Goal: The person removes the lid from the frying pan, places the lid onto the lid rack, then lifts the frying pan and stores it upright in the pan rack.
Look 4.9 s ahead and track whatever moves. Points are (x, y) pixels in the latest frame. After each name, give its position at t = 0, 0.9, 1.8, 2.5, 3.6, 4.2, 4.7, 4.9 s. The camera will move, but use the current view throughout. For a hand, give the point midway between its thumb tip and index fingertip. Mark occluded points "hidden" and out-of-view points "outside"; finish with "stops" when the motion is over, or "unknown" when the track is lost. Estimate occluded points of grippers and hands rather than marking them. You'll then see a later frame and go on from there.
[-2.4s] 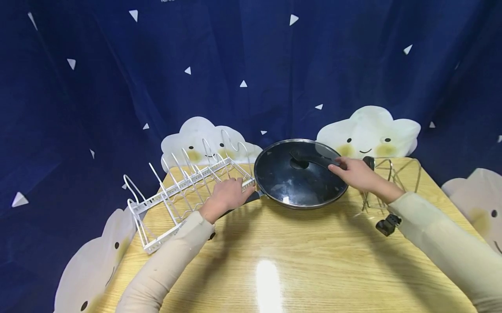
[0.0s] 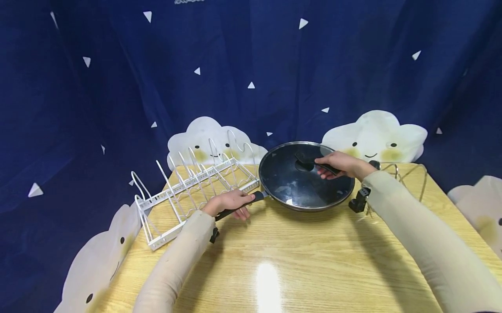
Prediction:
glass lid with black handle: (307, 175) (307, 175) (307, 175) (307, 175) (310, 168) (315, 161) (332, 153) (340, 151)
left hand: (256, 199) (256, 200) (253, 204) (252, 204) (253, 203) (259, 189) (269, 179) (274, 180)
right hand: (317, 165) (317, 165) (315, 166) (315, 166) (318, 161) (325, 157) (339, 155) (347, 155)

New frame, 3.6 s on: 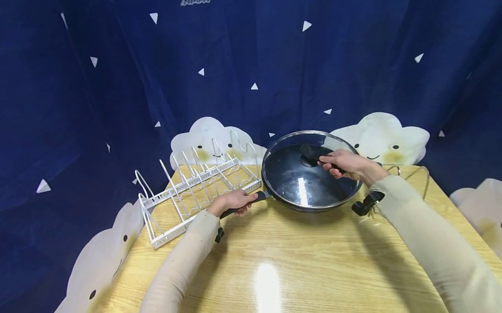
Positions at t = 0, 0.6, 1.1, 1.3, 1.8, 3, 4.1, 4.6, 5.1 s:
glass lid with black handle: (312, 169) (317, 161) (334, 154) (343, 151) (366, 148) (431, 138) (448, 133) (450, 134) (453, 136)
left hand: (255, 203) (261, 189) (271, 179) (277, 180) (295, 183) (346, 186) (377, 188) unknown
right hand: (321, 162) (327, 158) (341, 156) (349, 156) (369, 162) (422, 156) (438, 154) stops

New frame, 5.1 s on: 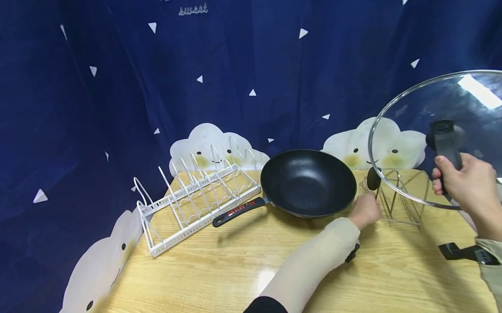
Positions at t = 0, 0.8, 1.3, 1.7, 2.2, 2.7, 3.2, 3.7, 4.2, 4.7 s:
glass lid with black handle: (451, 139) (454, 140) (458, 141) (460, 144) (458, 148) (450, 156) (444, 162) (437, 166) (431, 168) (425, 167)
right hand: (439, 159) (440, 161) (443, 163) (444, 165) (439, 168) (431, 174) (420, 180) (411, 184) (405, 187) (400, 184)

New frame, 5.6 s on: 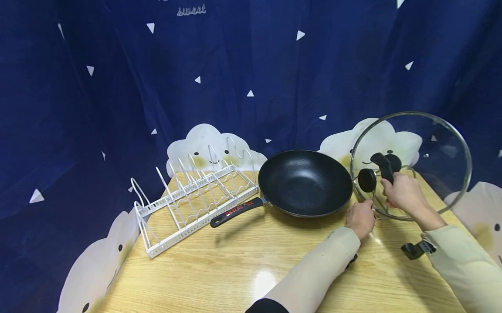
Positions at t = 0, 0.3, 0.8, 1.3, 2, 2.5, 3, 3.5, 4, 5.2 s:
left hand: (375, 210) (372, 210) (370, 210) (370, 210) (370, 212) (368, 211) (336, 196) (290, 200) (260, 203) (238, 212)
right hand: (386, 182) (383, 181) (380, 178) (379, 179) (382, 181) (385, 171) (371, 171) (344, 182) (308, 204) (258, 205)

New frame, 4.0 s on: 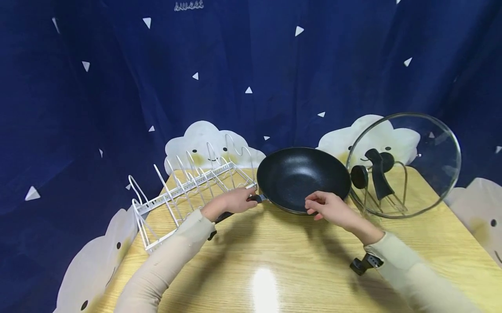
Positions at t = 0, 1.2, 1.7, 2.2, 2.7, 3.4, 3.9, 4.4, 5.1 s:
left hand: (259, 200) (237, 210) (237, 212) (242, 219) (250, 226) (263, 236) (272, 239) (282, 242) (298, 246)
right hand: (307, 202) (257, 203) (252, 200) (254, 205) (259, 210) (269, 217) (274, 219) (280, 219) (290, 223)

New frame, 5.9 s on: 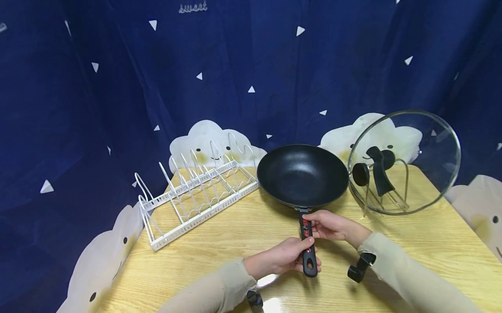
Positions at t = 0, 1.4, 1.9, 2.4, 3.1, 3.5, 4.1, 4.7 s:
black frying pan: (303, 176) (303, 177) (303, 176) (304, 175) (303, 165) (303, 158) (301, 147) (305, 134)
left hand: (318, 245) (327, 241) (327, 240) (330, 240) (331, 240) (331, 238) (328, 232) (323, 230)
right hand: (304, 221) (304, 215) (303, 217) (303, 216) (303, 211) (302, 207) (299, 199) (298, 193)

